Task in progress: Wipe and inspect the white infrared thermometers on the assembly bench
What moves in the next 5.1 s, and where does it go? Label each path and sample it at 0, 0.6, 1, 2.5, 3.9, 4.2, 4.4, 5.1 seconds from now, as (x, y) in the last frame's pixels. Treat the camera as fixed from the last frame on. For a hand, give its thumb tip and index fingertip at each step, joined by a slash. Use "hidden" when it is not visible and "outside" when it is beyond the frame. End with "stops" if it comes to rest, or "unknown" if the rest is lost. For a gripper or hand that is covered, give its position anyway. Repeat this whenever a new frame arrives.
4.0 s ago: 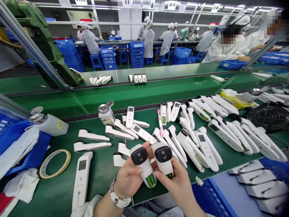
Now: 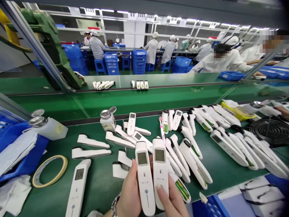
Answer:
white infrared thermometer: (145, 178) (143, 178) (140, 175) (140, 174) (147, 168) (145, 170) (147, 173) (148, 172)
white infrared thermometer: (160, 174) (156, 175) (154, 177) (160, 175) (159, 170) stops
left hand: (136, 157)/(154, 156) (144, 162)/(149, 159) (134, 156)/(149, 159) (135, 156)/(148, 155) (151, 169)/(149, 153) (153, 170)/(148, 156) (146, 164)/(149, 154) (146, 162)/(148, 152)
right hand: (159, 185)/(157, 172) (154, 193)/(150, 173) (150, 197)/(147, 177) (166, 193)/(161, 173) (157, 200)/(158, 171) (157, 190)/(157, 172) (158, 190)/(155, 171) (165, 188)/(158, 170)

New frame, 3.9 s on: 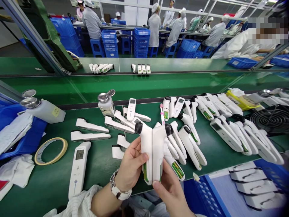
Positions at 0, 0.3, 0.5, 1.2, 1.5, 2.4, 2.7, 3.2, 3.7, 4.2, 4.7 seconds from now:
white infrared thermometer: (146, 151) (145, 153) (146, 155) (147, 155) (149, 157) (140, 173) (140, 174) (138, 192) (137, 192) (136, 193) (136, 195)
white infrared thermometer: (158, 153) (158, 152) (158, 152) (159, 153) (161, 155) (154, 165) (155, 164) (153, 173) (153, 177) (153, 182) (154, 186)
white wiping cloth: (163, 147) (163, 147) (163, 147) (163, 147) (163, 147) (163, 147) (163, 147) (163, 147) (160, 156) (154, 162) (152, 161)
left hand: (151, 152)/(149, 138) (152, 152)/(147, 140) (146, 147)/(148, 138) (145, 146)/(148, 136) (148, 150)/(151, 141) (147, 151)/(141, 136) (144, 157)/(141, 142) (152, 173)/(153, 158) (151, 171)/(152, 154) (153, 172)/(154, 152) (152, 172)/(155, 153)
right hand: (155, 178)/(157, 154) (155, 170)/(156, 155) (156, 170)/(154, 154) (162, 169)/(157, 153) (162, 169)/(156, 152) (151, 181)/(148, 162) (159, 177)/(154, 161) (164, 166)/(160, 154) (167, 162)/(164, 160) (156, 163)/(150, 161) (153, 159)/(149, 160)

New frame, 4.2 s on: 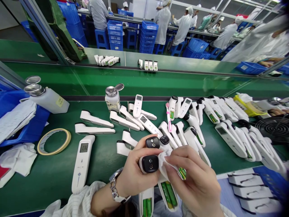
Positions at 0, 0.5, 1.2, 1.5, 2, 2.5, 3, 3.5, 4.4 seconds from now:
white infrared thermometer: (146, 193) (146, 195) (145, 195) (144, 194) (146, 195) (146, 195) (146, 193) (147, 196) (154, 174)
white infrared thermometer: (164, 183) (164, 187) (165, 185) (164, 184) (165, 186) (166, 184) (164, 184) (154, 145) (154, 152)
white wiping cloth: (164, 163) (162, 161) (164, 162) (161, 161) (165, 167) (165, 164) (165, 164) (153, 164) (167, 168)
left hand: (163, 173)/(166, 153) (161, 172)/(167, 153) (161, 173)/(168, 152) (161, 173)/(167, 152) (162, 174)/(169, 154) (161, 174)/(170, 154) (162, 175)/(168, 153) (162, 173)/(164, 149) (157, 168)/(166, 151)
right hand: (167, 164)/(163, 161) (165, 160)/(161, 161) (168, 162)/(161, 162) (167, 166)/(161, 167) (168, 167)/(163, 169) (172, 166)/(167, 165) (168, 173)/(164, 169) (159, 169)/(154, 166) (167, 171)/(167, 166)

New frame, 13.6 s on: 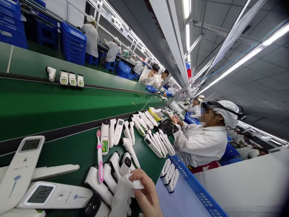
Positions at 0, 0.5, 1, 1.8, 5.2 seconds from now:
white wiping cloth: (124, 193) (127, 208) outside outside (136, 140)
right hand: (137, 184)/(130, 183) outside unknown

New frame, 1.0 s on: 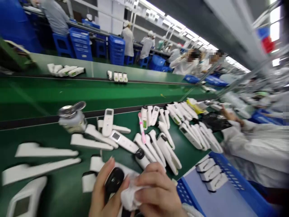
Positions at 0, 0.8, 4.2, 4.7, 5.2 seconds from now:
white infrared thermometer: hidden outside hidden hidden (131, 193)
white infrared thermometer: hidden (128, 197) hidden hidden (139, 171)
white wiping cloth: (131, 194) outside (171, 129) stops
right hand: (143, 203)/(138, 203) outside unknown

